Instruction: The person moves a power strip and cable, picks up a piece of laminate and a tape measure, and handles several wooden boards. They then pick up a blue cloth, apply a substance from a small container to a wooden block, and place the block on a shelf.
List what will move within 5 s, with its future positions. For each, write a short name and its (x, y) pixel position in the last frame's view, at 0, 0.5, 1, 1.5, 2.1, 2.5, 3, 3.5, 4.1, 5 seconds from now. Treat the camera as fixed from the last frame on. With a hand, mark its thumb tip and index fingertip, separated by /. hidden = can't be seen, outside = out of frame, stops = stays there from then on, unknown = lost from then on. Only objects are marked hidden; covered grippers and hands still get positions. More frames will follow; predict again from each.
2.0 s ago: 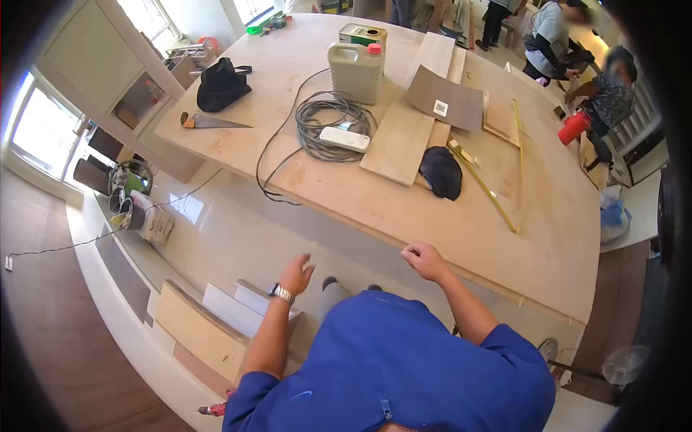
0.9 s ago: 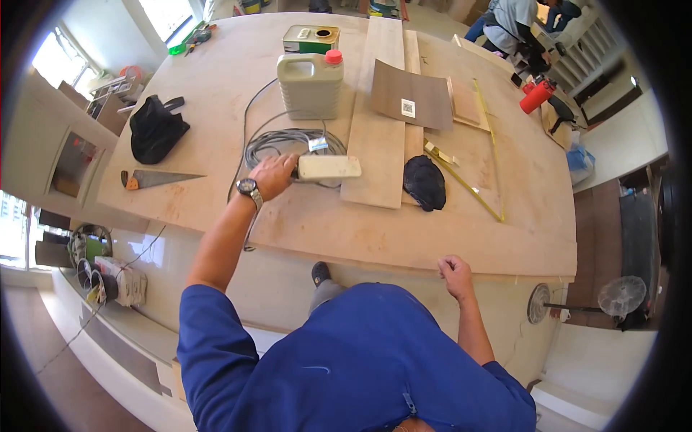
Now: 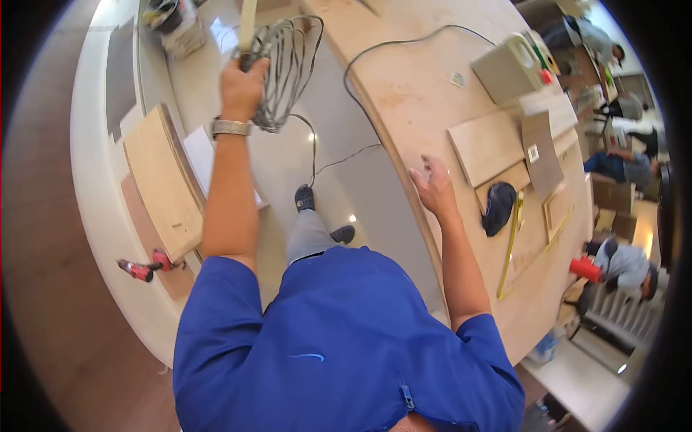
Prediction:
white power strip with coiled grey cable: (272, 67) (284, 132) (325, 119) (348, 132) stops
brown laminate sheet with QR label: (541, 153) (541, 153) (541, 153) (541, 153) (541, 153) (541, 153) (541, 153) (541, 153) (541, 153) (542, 175)
wide long wooden board: (506, 140) (506, 140) (506, 140) (506, 140) (506, 140) (506, 140) (506, 140) (527, 133) (527, 131) (537, 142)
left hand: (267, 60)/(258, 63) (292, 136)/(282, 134) (335, 114)/(328, 114) (332, 178)/(332, 178) (282, 105)/(281, 100) (376, 60)/(370, 66) (467, 114)/(462, 106) (476, 136)/(470, 131) (473, 132)/(466, 124) (476, 145)/(472, 132)
right hand: (414, 170)/(425, 158) (368, 131)/(379, 100) (373, 131)/(383, 103) (373, 129)/(383, 99) (378, 135)/(391, 106) (398, 126)/(409, 109) (480, 174)/(493, 183) (497, 176)/(491, 177) (462, 176)/(457, 182) (544, 186)/(541, 184)

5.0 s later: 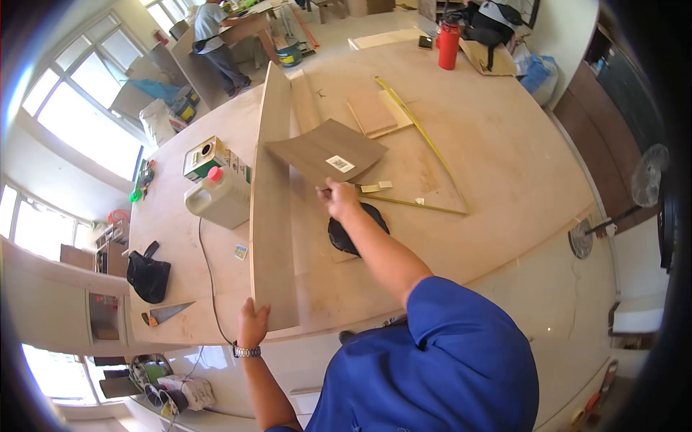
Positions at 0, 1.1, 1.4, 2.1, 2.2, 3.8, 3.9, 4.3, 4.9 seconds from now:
brown laminate sheet with QR label: (328, 152) (544, 218) (550, 219) (552, 190) (548, 186) hidden hidden outside outside
yellow tape measure: (446, 210) (446, 210) (446, 210) (342, 76) (319, 73) hidden hidden hidden outside
wide long wooden board: (275, 200) (293, 211) (290, 190) stops
left hand: (268, 307)/(261, 301) (294, 304)/(288, 315) (312, 264)/(307, 261) (361, 144)/(360, 144) (354, 137)/(354, 138) unknown
right hand: (327, 177)/(327, 178) (551, 268)/(549, 264) (556, 272)/(553, 268) (559, 247)/(556, 243) (556, 240)/(553, 237) unknown

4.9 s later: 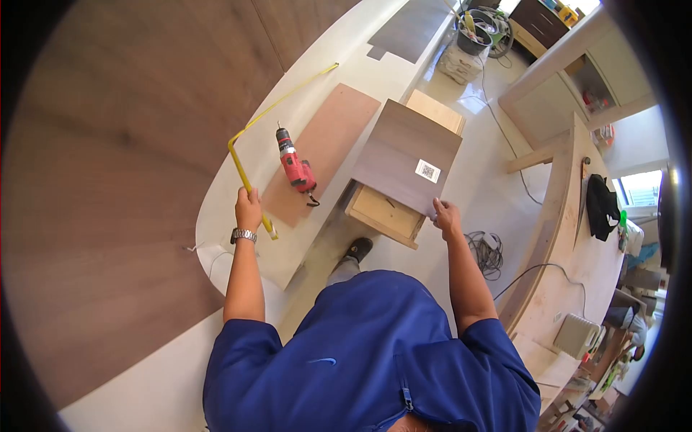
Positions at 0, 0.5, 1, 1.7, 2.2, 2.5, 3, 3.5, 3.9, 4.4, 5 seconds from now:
yellow tape measure: (234, 146) (278, 127) (292, 126) hidden hidden hidden hidden hidden hidden hidden hidden
wide long wooden board: (551, 365) (551, 365) (551, 365) (551, 365) (551, 365) (537, 363) (541, 360) (548, 369) (548, 375) stops
dark blue cloth cap: (503, 391) (503, 391) (503, 391) (503, 391) (503, 391) (503, 391) (503, 391) (503, 391) (507, 387) (513, 395) (468, 423)
left hand: (255, 188)/(253, 190) (253, 196)/(251, 197) (250, 196)/(244, 193) (455, 218)/(448, 217) (500, 324)/(508, 318) (502, 332)/(514, 322) (517, 324)/(513, 318) (536, 337)/(537, 331) (533, 342)/(538, 337) stops
right hand: (434, 199)/(432, 205) (464, 278)/(463, 281) (461, 313)/(464, 313) (489, 375)/(485, 374) (468, 387)/(467, 385) (491, 358)/(488, 357) (499, 354)/(494, 352) (494, 374)/(490, 374) (496, 382)/(498, 392) (503, 400)/(499, 399) outside

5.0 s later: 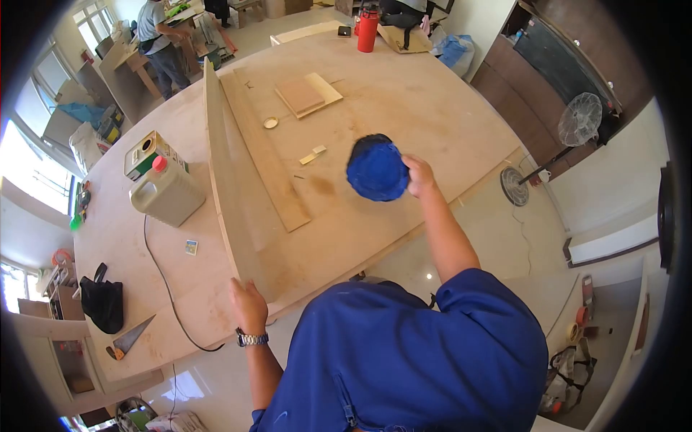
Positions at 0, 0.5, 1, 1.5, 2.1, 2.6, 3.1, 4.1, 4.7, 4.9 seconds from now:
wide long wooden board: (225, 184) (177, 204) (186, 208) (173, 214) (188, 209) (198, 177) stops
dark blue cloth cap: (377, 168) (418, 201) stops
left hand: (249, 282)/(235, 279) (243, 286)/(237, 289) (250, 292)/(253, 292) (253, 296)/(254, 299) (262, 299)/(258, 305) (263, 296)/(259, 304) (263, 296)/(256, 299) (297, 242)/(289, 238) (289, 237)/(286, 234) (284, 260)/(281, 252)
right hand: (403, 157)/(398, 155) (436, 202)/(436, 203) (372, 203)/(380, 188) (282, 225)/(297, 196) (287, 220)/(285, 217) (292, 217)/(301, 221) (288, 217)/(297, 222) (279, 221)/(281, 229) (274, 197)/(274, 198) (270, 213)/(279, 211)

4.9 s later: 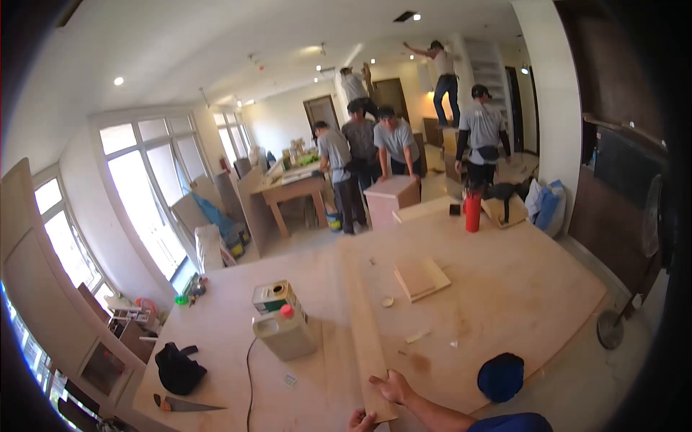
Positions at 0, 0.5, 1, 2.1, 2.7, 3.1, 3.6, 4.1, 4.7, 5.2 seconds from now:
wide long wooden board: (337, 329) (337, 329) (337, 329) (389, 337) (403, 359) (405, 371) outside hidden outside outside
narrow long wooden board: (364, 322) (347, 342) (345, 353) (348, 347) (351, 389) (348, 386) (362, 429) outside outside outside
left hand: (370, 413)/(370, 407) (356, 431)/(359, 428) outside outside outside outside outside unknown
right hand: (371, 377)/(379, 377) (356, 398)/(368, 402) (368, 382)/(385, 373) (370, 377)/(375, 385) (375, 407)/(374, 412) (364, 367)/(367, 376) (394, 420)/(383, 419) outside outside outside

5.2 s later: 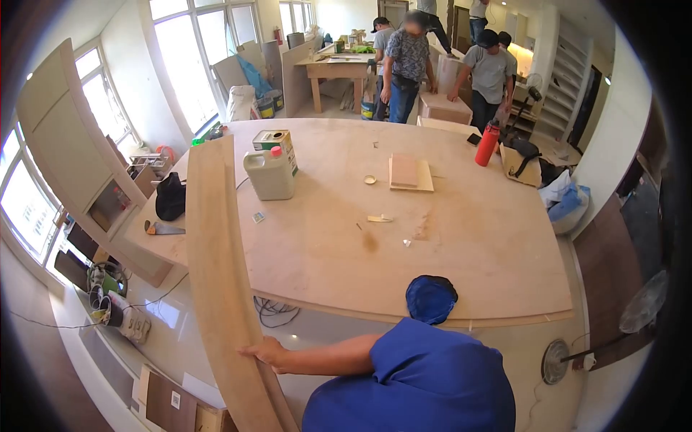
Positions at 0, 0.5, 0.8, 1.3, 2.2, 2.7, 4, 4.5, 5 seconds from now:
wide long wooden board: (236, 292) (236, 345) (212, 371) (186, 412) (191, 425) outside (203, 421) stops
narrow long wooden board: (216, 292) (220, 352) (201, 379) (184, 425) outside outside outside stops
left hand: outside/(254, 426) outside outside outside outside outside outside outside outside
right hand: (238, 349)/(239, 345) (220, 366)/(219, 358) (197, 385)/(199, 382) (171, 408)/(178, 405) (176, 408)/(183, 408) (202, 426)/(203, 423) outside (226, 412)/(230, 411) (274, 361)/(275, 358)

